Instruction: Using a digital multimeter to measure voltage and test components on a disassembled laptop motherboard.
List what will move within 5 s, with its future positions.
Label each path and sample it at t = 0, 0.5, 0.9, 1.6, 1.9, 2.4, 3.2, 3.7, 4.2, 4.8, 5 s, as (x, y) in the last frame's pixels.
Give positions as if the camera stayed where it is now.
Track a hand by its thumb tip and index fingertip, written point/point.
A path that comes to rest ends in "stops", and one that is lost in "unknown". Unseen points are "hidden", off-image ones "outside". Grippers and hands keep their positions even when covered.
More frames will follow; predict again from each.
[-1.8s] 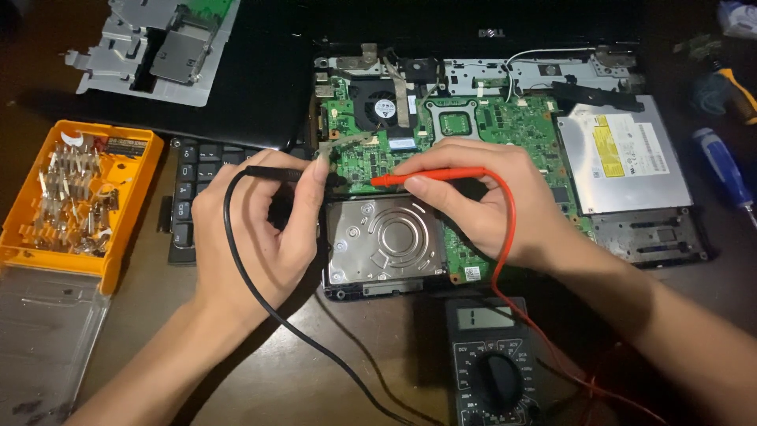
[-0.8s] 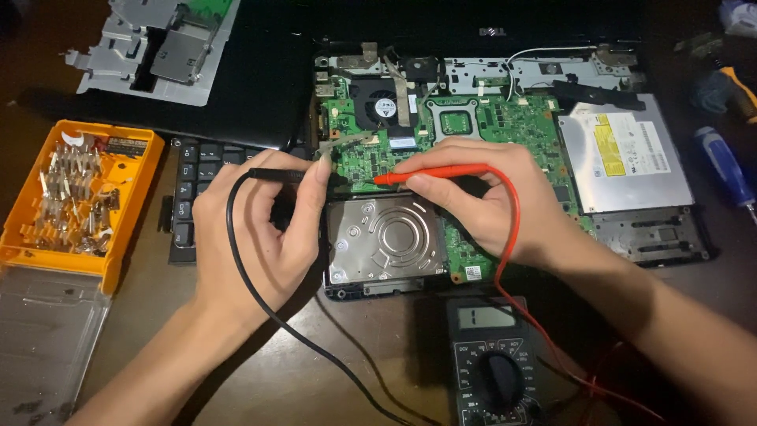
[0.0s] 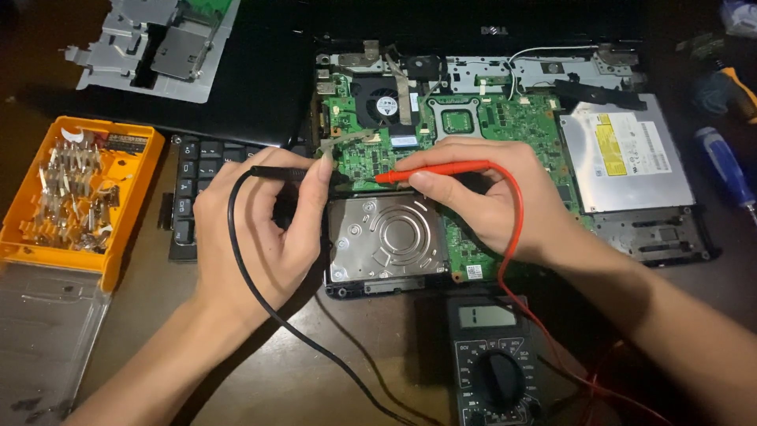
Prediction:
red multimeter probe: (434, 170) (430, 174) (431, 174) (433, 171) (432, 172) (433, 170) (430, 179) (428, 177) (421, 184) stops
right hand: (411, 176)/(393, 171) (408, 180)/(392, 172) (410, 180)/(394, 171) (412, 179)/(395, 170) (412, 180)/(396, 170) (412, 179)/(395, 168) (410, 187)/(390, 173) (407, 183)/(386, 170) (401, 193)/(378, 174) stops

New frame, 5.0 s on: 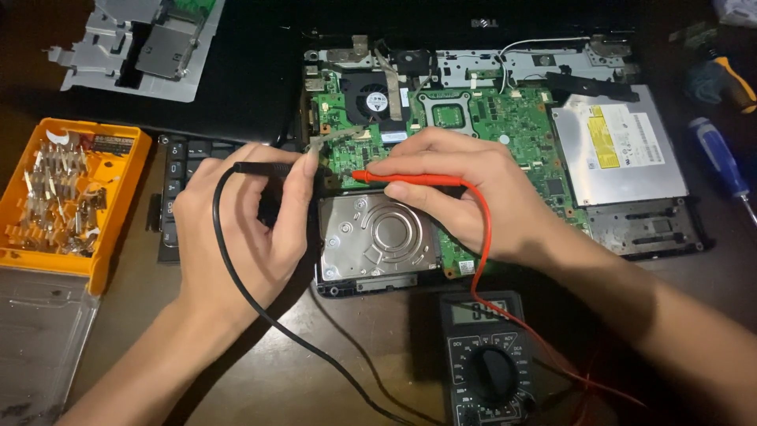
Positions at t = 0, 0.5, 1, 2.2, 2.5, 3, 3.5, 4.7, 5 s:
black multimeter probe: (278, 169) (278, 174) (278, 174) (272, 169) (275, 170) (280, 176) (280, 169) (298, 166) (299, 165)
left hand: (311, 157)/(305, 175) (311, 158)/(311, 175) (309, 157)/(306, 176) (306, 155)/(308, 163) (309, 159)/(312, 173) (315, 162)/(315, 173) (312, 160)/(313, 171) (326, 159)/(325, 166) (324, 160)/(325, 165)

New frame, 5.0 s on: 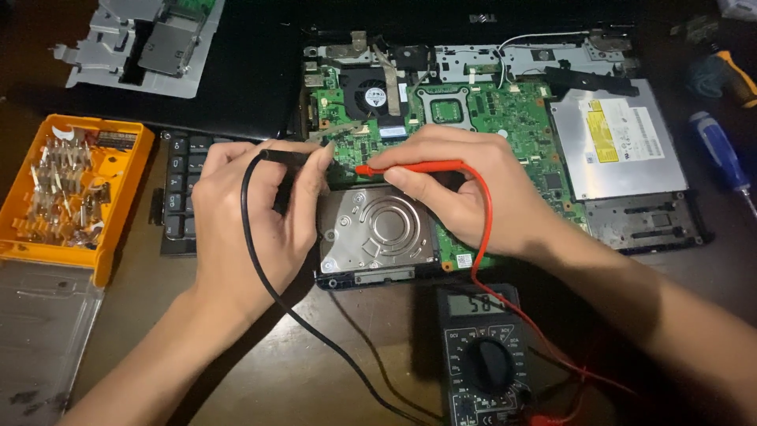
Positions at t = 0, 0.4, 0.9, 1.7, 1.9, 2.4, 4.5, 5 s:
red multimeter probe: (410, 167) (408, 169) (423, 153) (420, 159) (420, 160) (419, 163) hidden hidden
black multimeter probe: (297, 159) (297, 161) (286, 163) (282, 163) (282, 165) (284, 166) hidden hidden
left hand: (322, 154)/(323, 159) (326, 155)/(324, 167) (316, 149)/(314, 170) (317, 151)/(314, 171) (317, 150)/(312, 172) (317, 151)/(314, 172) (104, 48)/(119, 75) unknown
right hand: (389, 171)/(369, 164) (389, 175)/(367, 164) (400, 157)/(382, 154) (400, 164)/(374, 157) (400, 167)/(376, 157) (398, 171)/(372, 159) outside unknown

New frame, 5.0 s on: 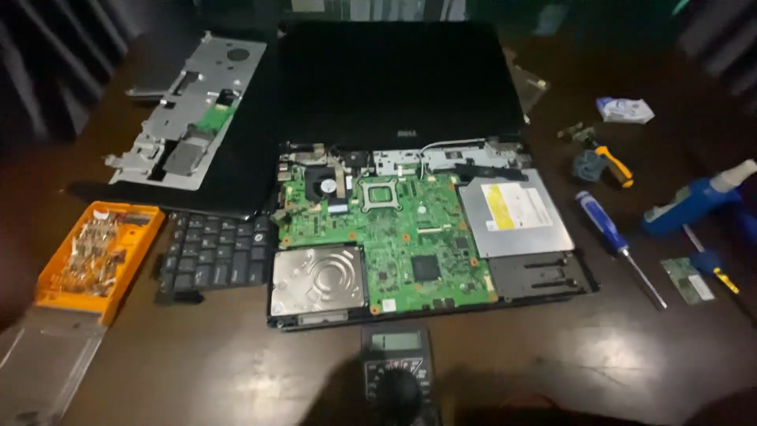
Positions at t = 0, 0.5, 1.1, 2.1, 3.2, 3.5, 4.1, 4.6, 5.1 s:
red multimeter probe: hidden (540, 136) (378, 195) (377, 200) (371, 202) (371, 205) (375, 197) stops
black multimeter probe: hidden (143, 186) (281, 222) (298, 222) stops

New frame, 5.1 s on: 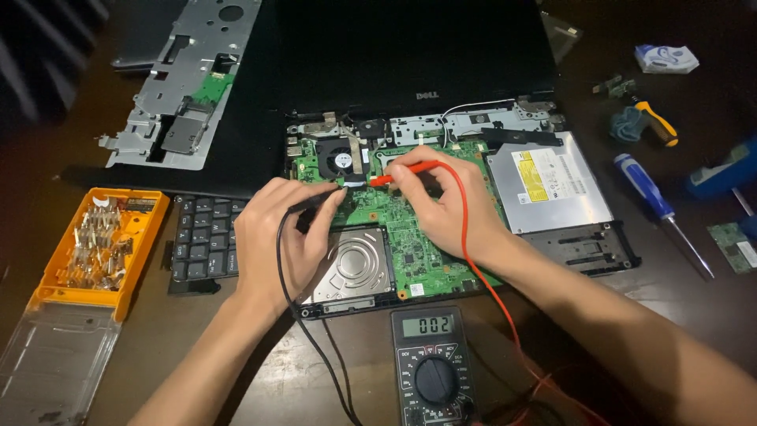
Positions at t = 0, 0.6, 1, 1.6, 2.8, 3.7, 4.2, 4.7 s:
black multimeter probe: (315, 200) (309, 200) (308, 201) (308, 201) (309, 201) (268, 193) (269, 196) (288, 201)
left hand: (338, 192)/(338, 189) (333, 191)/(335, 188) (334, 193)/(335, 190) (335, 189)/(337, 191) (334, 192)/(336, 191) (304, 177)/(305, 188) (304, 181)/(306, 205) (323, 194)/(327, 204)

